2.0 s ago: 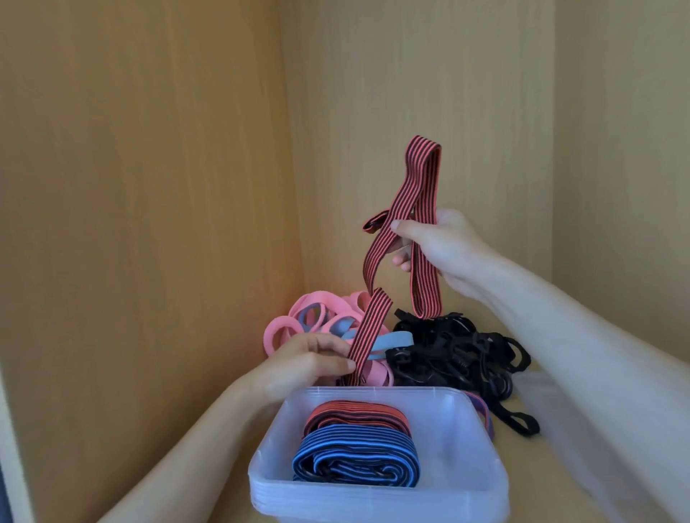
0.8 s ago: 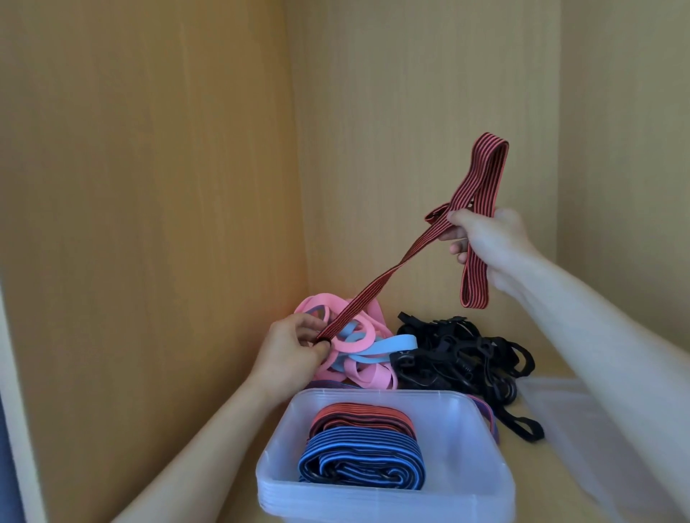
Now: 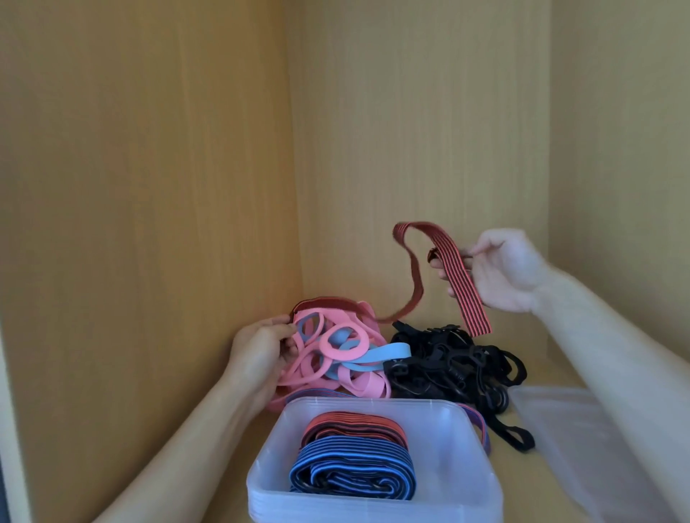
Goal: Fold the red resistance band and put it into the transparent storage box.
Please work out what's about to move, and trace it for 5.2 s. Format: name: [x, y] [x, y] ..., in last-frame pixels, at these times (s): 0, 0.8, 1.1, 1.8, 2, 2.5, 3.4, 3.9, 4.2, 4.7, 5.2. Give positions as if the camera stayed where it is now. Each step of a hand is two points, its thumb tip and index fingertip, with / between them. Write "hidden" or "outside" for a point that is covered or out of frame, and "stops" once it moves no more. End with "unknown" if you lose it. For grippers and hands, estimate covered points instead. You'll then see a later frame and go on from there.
red and black striped resistance band with buckles: [431, 259] [422, 342] [447, 312] [472, 315] [465, 319] [464, 336] [438, 343] [443, 307] [478, 264] [488, 260] [449, 283]
left hand: [291, 332]/[294, 319] [323, 269]/[325, 250] [361, 204]/[365, 198] [342, 189]/[365, 182] [343, 173]/[373, 201] [354, 196]/[376, 202] [353, 191]/[341, 196] [324, 158]/[311, 164] [327, 162]/[321, 161] [326, 170]/[330, 170] [317, 169]/[336, 163]
right hand: [465, 254]/[435, 257] [443, 232]/[439, 226] [454, 212]/[450, 207] [445, 187]/[448, 185] [412, 206]/[410, 203] [405, 214]/[401, 211] [456, 197]/[461, 197] [436, 96]/[442, 92] [438, 74]/[443, 67] [412, 83]/[422, 78] [408, 120]/[416, 116]

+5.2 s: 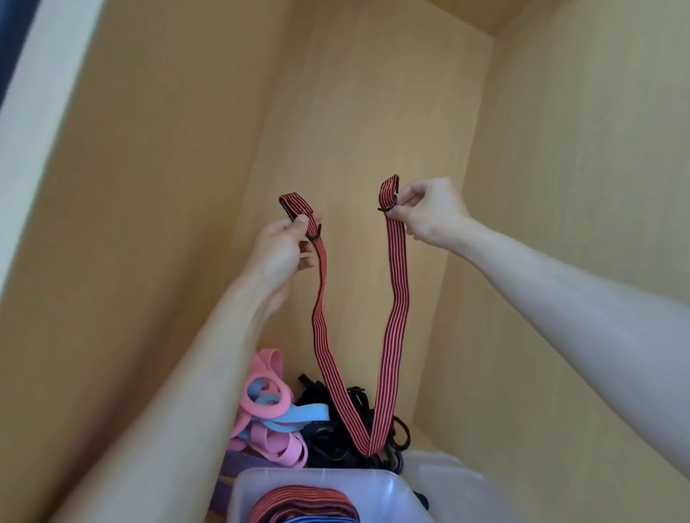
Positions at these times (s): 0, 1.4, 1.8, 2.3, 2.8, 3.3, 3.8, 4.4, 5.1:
red and black striped resistance band with buckles: [391, 356] [358, 333] [344, 334] [328, 331] [303, 347] [313, 339] [319, 335] [321, 330] [352, 282]
left hand: [303, 218]/[323, 220] [306, 222]/[329, 233] [320, 244]/[332, 252] [343, 252]/[355, 266] [335, 274]/[340, 287] [351, 273]/[365, 292] [356, 278]/[361, 286] [362, 280]/[364, 288] [360, 275]/[367, 297]
right hand: [387, 210]/[395, 210] [331, 247]/[322, 246] [327, 269]/[329, 262] [362, 269]/[356, 239] [359, 280]/[359, 265] [366, 277]/[364, 263] [374, 265]/[373, 256] [391, 254]/[387, 261] [396, 261]/[380, 257]

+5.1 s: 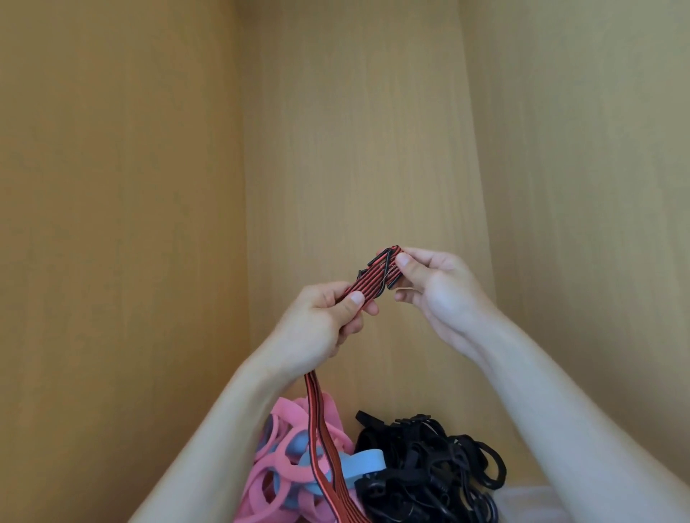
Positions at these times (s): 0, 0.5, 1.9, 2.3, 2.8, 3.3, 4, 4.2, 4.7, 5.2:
red and black striped resistance band with buckles: [350, 302] [327, 289] [346, 352] [347, 356] [338, 363] [340, 359] [331, 343] [324, 346] [321, 343] [320, 351]
left hand: [355, 292]/[371, 313] [329, 281]/[342, 304] [316, 264]/[345, 266] [303, 250]/[354, 262] [317, 273]/[340, 268] [340, 287]/[367, 279] [352, 259]/[380, 285] [351, 264]/[369, 296] [339, 263]/[351, 293] [353, 266]/[377, 299]
right hand: [397, 260]/[377, 262] [368, 263]/[364, 255] [336, 302]/[344, 281] [343, 310]/[338, 293] [344, 305]/[325, 295] [344, 289]/[343, 287] [366, 255]/[362, 244] [364, 262]/[355, 251] [363, 259]/[358, 244] [369, 270]/[366, 248]

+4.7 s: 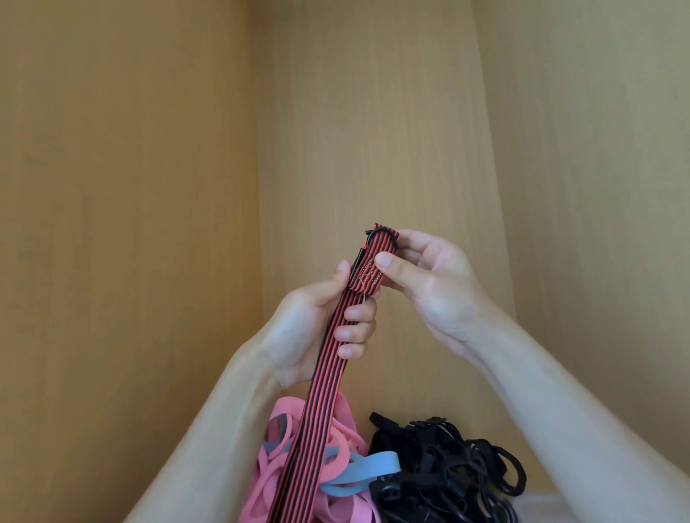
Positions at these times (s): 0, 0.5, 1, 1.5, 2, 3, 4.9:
red and black striped resistance band with buckles: [334, 343] [333, 351] [352, 334] [362, 345] [363, 332] [365, 311] [359, 316]
left hand: [352, 263]/[363, 292] [365, 266]/[390, 299] [358, 289]/[391, 301] [332, 241]/[392, 274] [365, 297]/[380, 276] [388, 312]/[396, 311] [371, 303]/[380, 301]
right hand: [375, 258]/[370, 243] [382, 269]/[378, 247] [388, 260]/[393, 236] [370, 292]/[356, 275] [375, 307]/[349, 285] [378, 287]/[378, 270] [372, 315]/[348, 277]

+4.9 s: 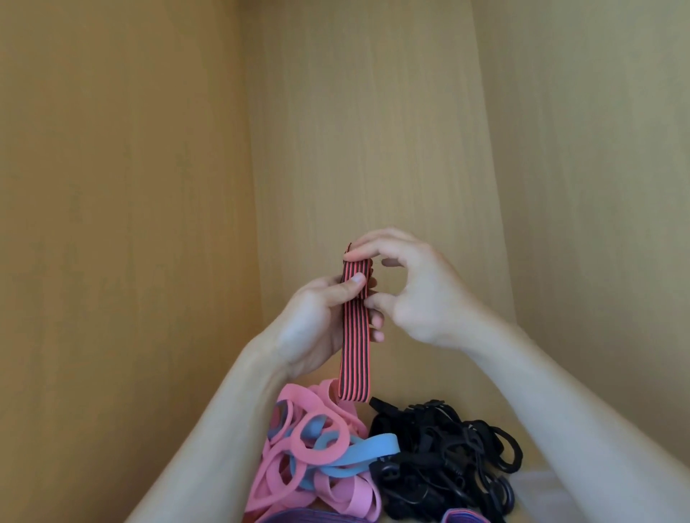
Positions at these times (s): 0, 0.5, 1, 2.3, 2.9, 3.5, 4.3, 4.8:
red and black striped resistance band with buckles: [356, 302] [354, 292] [361, 292] [353, 276] [339, 295] [355, 281] [373, 279] [379, 297]
right hand: [369, 301]/[343, 263] [397, 256]/[371, 243] [396, 247]/[370, 259] [359, 283]/[351, 245] [340, 311]/[335, 274] [361, 295]/[358, 259] [385, 280]/[376, 278] [397, 293]/[380, 304]

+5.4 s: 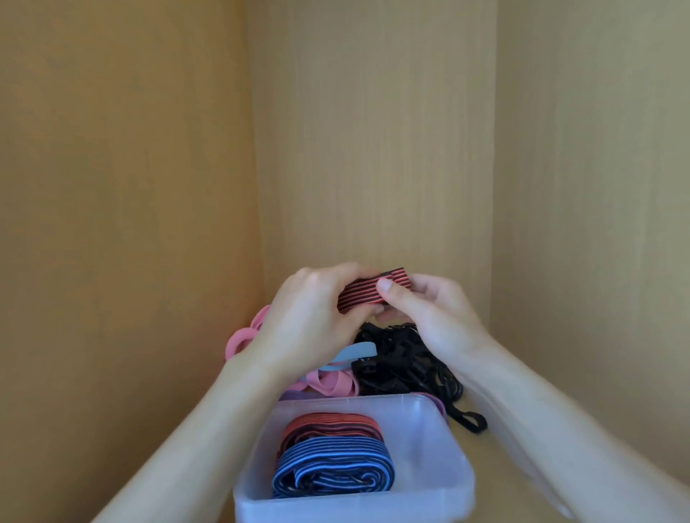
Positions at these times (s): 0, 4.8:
red and black striped resistance band with buckles: [372, 290] [325, 462]
left hand: [382, 300]/[383, 277] [287, 467]/[320, 416]

